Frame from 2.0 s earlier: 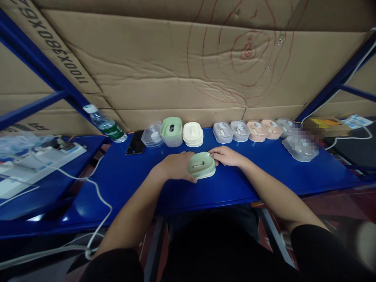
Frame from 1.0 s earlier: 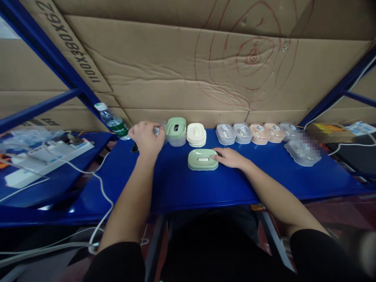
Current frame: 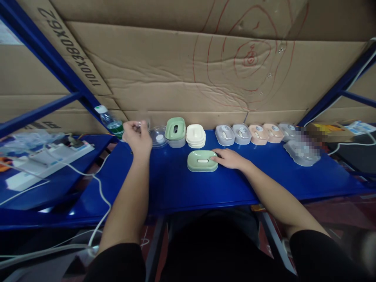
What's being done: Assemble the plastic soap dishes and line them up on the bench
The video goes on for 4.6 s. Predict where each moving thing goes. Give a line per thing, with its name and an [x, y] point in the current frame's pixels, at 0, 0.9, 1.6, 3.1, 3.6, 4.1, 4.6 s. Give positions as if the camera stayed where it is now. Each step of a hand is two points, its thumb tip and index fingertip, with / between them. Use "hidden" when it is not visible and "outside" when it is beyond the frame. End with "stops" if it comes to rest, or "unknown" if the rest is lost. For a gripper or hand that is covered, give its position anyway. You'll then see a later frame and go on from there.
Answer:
green slotted soap dish tray: [202, 161] [202, 162] [203, 162] [229, 158] [260, 150] [277, 150] [282, 153]
clear soap dish lid with sticker: [171, 137] [203, 148] [203, 157] [231, 153] [261, 146] [277, 146] [283, 150]
cream soap dish base: [195, 134] [195, 134] [195, 134] [195, 134] [196, 134] [213, 143] [215, 154]
right hand: [211, 158]/[210, 154] [214, 147]/[222, 155] [211, 155]/[220, 163] [226, 161]/[216, 159] [256, 162]/[246, 162] [266, 159]/[266, 159] [253, 148]/[254, 150]

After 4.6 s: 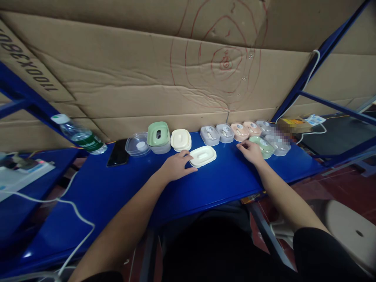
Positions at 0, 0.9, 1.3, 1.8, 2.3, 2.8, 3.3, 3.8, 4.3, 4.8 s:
cream soap dish base: [203, 156] [198, 160] [201, 160] [200, 161] [205, 163] stops
green slotted soap dish tray: [158, 134] [158, 134] [158, 134] [160, 133] [174, 123] [195, 142] [197, 150] [200, 159] [202, 160] [203, 163]
left hand: [196, 170]/[193, 161] [186, 157]/[183, 147] [179, 150]/[175, 141] [164, 148]/[164, 146] [169, 145]/[168, 144] [183, 152]/[179, 153] [180, 149]/[183, 151] [192, 160]/[192, 151] [191, 156]/[192, 153] [193, 157]/[195, 155]
right hand: [237, 146]/[238, 148] [196, 163]/[195, 160] [201, 157]/[199, 154] [197, 163]/[197, 160] [206, 144]/[205, 136] [208, 142]/[204, 137] [209, 150]/[214, 153] [209, 152]/[215, 156] [213, 157]/[218, 160] [215, 161]/[219, 163]

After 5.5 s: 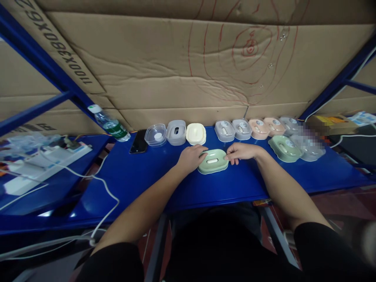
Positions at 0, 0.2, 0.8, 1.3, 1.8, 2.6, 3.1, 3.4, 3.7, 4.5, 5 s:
green slotted soap dish tray: [213, 161] [212, 159] [208, 158] [208, 158] [208, 157] [208, 158] [208, 158] [208, 157] [208, 158] [208, 158] [251, 156]
clear soap dish lid with sticker: [156, 135] [156, 135] [156, 135] [156, 132] [156, 131] [200, 132] [208, 148] [208, 154] [208, 154] [208, 153] [251, 151]
left hand: [206, 154]/[207, 150] [203, 151]/[203, 146] [186, 139]/[184, 134] [166, 133]/[166, 131] [160, 138]/[160, 140] [180, 128]/[182, 132] [197, 144]/[196, 137] [199, 149]/[197, 150] [199, 148]/[197, 153] [200, 147]/[198, 154] [196, 145]/[195, 145]
right hand: [225, 161]/[231, 161] [223, 159]/[230, 159] [220, 158]/[228, 157] [220, 158]/[227, 157] [220, 158]/[227, 157] [220, 144]/[219, 135] [216, 147]/[224, 155] [216, 153]/[227, 162] [216, 152]/[228, 162] [212, 163]/[203, 152] [252, 158]/[249, 148]

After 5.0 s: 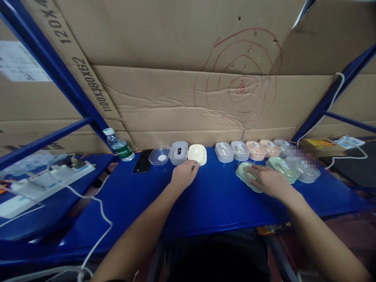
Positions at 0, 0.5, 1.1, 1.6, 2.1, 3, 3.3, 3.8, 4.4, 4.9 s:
green slotted soap dish tray: [250, 177] [263, 171] stops
clear soap dish lid with sticker: [250, 172] [263, 166] stops
cream soap dish base: [197, 154] [196, 155] [196, 155] [211, 164] [206, 180] [205, 182] stops
grey slotted soap dish tray: [179, 151] [179, 151] [179, 151] [179, 151] [179, 151] [179, 152] [178, 151] [181, 143] [203, 157] [204, 164]
left hand: [197, 165]/[196, 165] [198, 167]/[197, 162] [196, 166]/[196, 165] [201, 174]/[199, 172] [194, 176]/[195, 176] [180, 162]/[179, 158] [180, 161]/[180, 159] [183, 156]/[179, 153] [186, 151]/[187, 156] [192, 159]/[193, 165]
right hand: [251, 179]/[247, 169] [259, 169]/[264, 166] [210, 168]/[208, 161] [218, 159]/[218, 147] [213, 174]/[213, 170] [211, 177]/[211, 174] [211, 178]/[212, 174] [211, 178]/[211, 173] [217, 158]/[218, 161] [216, 161]/[222, 169]

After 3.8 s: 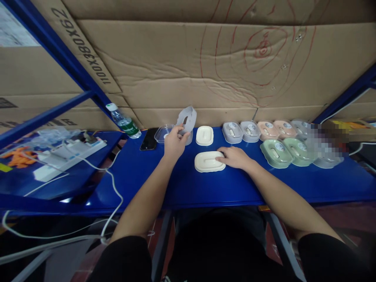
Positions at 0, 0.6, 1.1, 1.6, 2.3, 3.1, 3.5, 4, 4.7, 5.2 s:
grey slotted soap dish tray: [186, 121] [209, 136] [210, 143] [209, 155] [210, 160] stops
clear soap dish lid with sticker: [163, 134] [163, 134] [163, 134] [163, 134] [163, 134] [165, 133] [167, 133] [188, 124] [209, 150] [210, 154]
left hand: [188, 134]/[184, 131] [191, 129]/[193, 134] [197, 138]/[198, 144] [197, 149]/[200, 151] [202, 156]/[200, 156] [171, 141]/[168, 141] [167, 137]/[166, 134] [181, 128]/[177, 124] [202, 143]/[201, 147] [204, 147]/[200, 154]
right hand: [217, 158]/[217, 153] [225, 137]/[225, 142] [223, 140]/[229, 150] [218, 155]/[228, 162] [217, 160]/[230, 164] [216, 159]/[229, 164] [216, 159]/[229, 163] [224, 140]/[225, 139] [218, 148]/[226, 159] [217, 150]/[228, 162]

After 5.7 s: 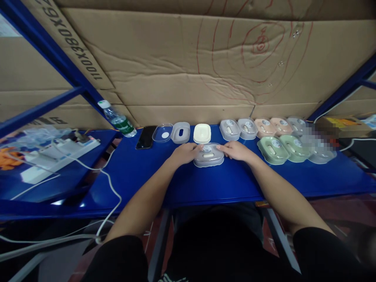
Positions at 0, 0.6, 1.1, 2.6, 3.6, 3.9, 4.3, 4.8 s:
grey slotted soap dish tray: [209, 157] [232, 156] [241, 152] [253, 150] stops
clear soap dish lid with sticker: [208, 151] [233, 151] [241, 149] [253, 146] stops
cream soap dish base: [202, 133] [202, 133] [202, 133] [202, 133] [202, 156] stops
grey slotted soap dish tray: [180, 132] [180, 132] [180, 132] [180, 132] [180, 132] [181, 132] [195, 127] [202, 137]
left hand: [203, 145]/[198, 153] [221, 169]/[222, 160] [215, 165]/[213, 159] [211, 157]/[209, 140] [195, 141]/[192, 139] [186, 141]/[185, 140] [188, 130]/[186, 133] [185, 128]/[188, 131]
right hand: [216, 146]/[226, 156] [221, 142]/[223, 139] [211, 147]/[211, 139] [214, 156]/[213, 156] [211, 159]/[208, 155] [211, 159]/[209, 156] [213, 150]/[213, 141] [216, 140]/[219, 144]

